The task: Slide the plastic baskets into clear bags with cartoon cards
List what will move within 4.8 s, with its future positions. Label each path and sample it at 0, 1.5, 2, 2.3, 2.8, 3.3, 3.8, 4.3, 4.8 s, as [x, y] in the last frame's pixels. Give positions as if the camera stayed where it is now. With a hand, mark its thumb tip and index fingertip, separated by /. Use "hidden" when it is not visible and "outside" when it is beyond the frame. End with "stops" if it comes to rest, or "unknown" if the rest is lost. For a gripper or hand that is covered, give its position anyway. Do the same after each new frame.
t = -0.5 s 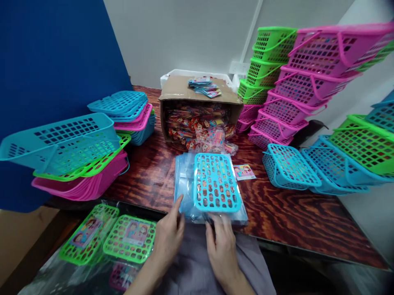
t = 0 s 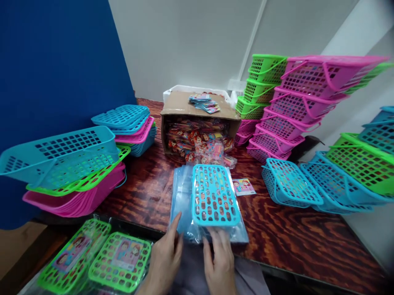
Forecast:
cartoon picture card: [244, 187] [248, 196] [227, 258] [221, 242] [218, 221] [210, 204] [211, 191] [214, 189] [214, 188]
clear plastic bag: [215, 203] [214, 203] [222, 206] [220, 209] [218, 211] [216, 208] [214, 206] [213, 203] [217, 204]
left hand: [179, 234]/[179, 214] [202, 225]/[213, 220] [214, 216]/[216, 216] [213, 215]/[213, 218] [211, 220]/[212, 222] [209, 223]/[214, 224] [208, 225]/[213, 228] [205, 225]/[212, 226] [207, 238]/[211, 237]
right hand: [205, 244]/[204, 228] [250, 185]/[253, 185] [252, 272]/[242, 254] [230, 277]/[230, 243] [216, 256]/[223, 226] [203, 251]/[206, 224] [207, 219]/[206, 197] [201, 234]/[208, 204] [208, 249]/[210, 220]

